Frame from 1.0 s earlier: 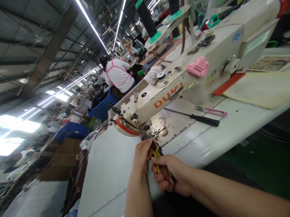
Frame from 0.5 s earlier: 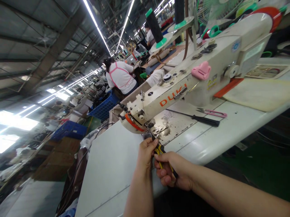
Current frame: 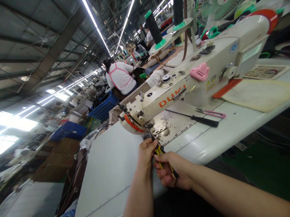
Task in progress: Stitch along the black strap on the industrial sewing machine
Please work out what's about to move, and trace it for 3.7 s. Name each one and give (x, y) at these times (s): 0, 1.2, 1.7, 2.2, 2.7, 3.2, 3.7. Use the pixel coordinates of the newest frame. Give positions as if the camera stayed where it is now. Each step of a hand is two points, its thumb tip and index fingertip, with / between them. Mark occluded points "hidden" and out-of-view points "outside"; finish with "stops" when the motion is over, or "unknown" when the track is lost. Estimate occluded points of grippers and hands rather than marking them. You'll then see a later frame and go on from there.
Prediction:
yellow and black pliers: (160, 154) (163, 158) (168, 160) (172, 153) (179, 130) stops
black-handled screwdriver: (193, 118) (193, 118) (193, 118) (193, 118) (193, 118) (188, 117) (192, 123)
left hand: (159, 139)/(156, 145) (150, 139)/(150, 136) (152, 140)/(151, 133) (152, 137)/(150, 136) (150, 137)/(149, 137) (155, 143)/(155, 143) (166, 130)/(167, 130)
right hand: (153, 155)/(158, 165) (157, 159)/(157, 170) (161, 162)/(163, 175) (166, 160)/(174, 167) (181, 137)/(188, 133) (194, 119)/(194, 120) (198, 126)/(194, 124)

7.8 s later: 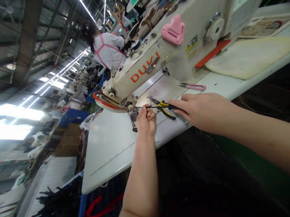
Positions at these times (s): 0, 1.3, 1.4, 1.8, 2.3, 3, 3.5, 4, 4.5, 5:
right hand: (175, 109)/(171, 104) (175, 104)/(166, 103) (174, 105)/(166, 102) (166, 105)/(161, 103) (173, 104)/(165, 103) (172, 105)/(165, 103) (168, 102)/(164, 102) (168, 104)/(164, 103) (170, 106)/(161, 104) (166, 106)/(160, 103)

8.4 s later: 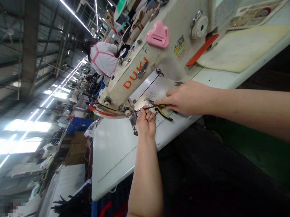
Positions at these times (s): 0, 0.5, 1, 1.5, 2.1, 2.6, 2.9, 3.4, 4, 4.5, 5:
right hand: (166, 108)/(156, 102) (166, 106)/(159, 104) (167, 105)/(157, 104) (169, 104)/(157, 104) (165, 102)/(156, 103) (166, 103)/(156, 102) (167, 102)/(158, 102) (168, 102)/(158, 101) (166, 103)/(158, 102) stops

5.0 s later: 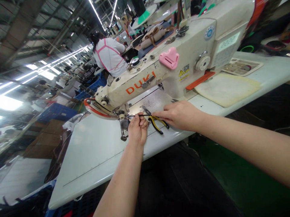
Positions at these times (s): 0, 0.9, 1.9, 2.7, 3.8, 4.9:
black-handled screwdriver: (157, 117) (158, 116) (156, 113) (154, 112) (161, 103) (161, 103)
left hand: (138, 111)/(142, 113) (138, 111)/(141, 113) (139, 110)/(142, 112) (139, 110)/(142, 112) (134, 152)/(132, 141) (100, 112)/(93, 106)
right hand: (161, 117)/(154, 114) (160, 116)/(154, 114) (160, 114)/(151, 111) (159, 114)/(151, 111) (162, 104)/(165, 99) (164, 104)/(166, 104)

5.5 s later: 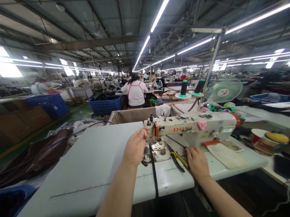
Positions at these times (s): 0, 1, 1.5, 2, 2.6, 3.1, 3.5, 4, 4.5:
thin black sewing thread: (148, 130) (145, 168) (134, 179) (140, 169) (143, 186) (143, 185) (146, 183) (147, 184) (150, 183)
right hand: (187, 148)/(185, 150) (155, 152)/(152, 152) (132, 184)/(134, 182) (141, 216)/(135, 215) (152, 150)/(146, 150) outside outside outside outside

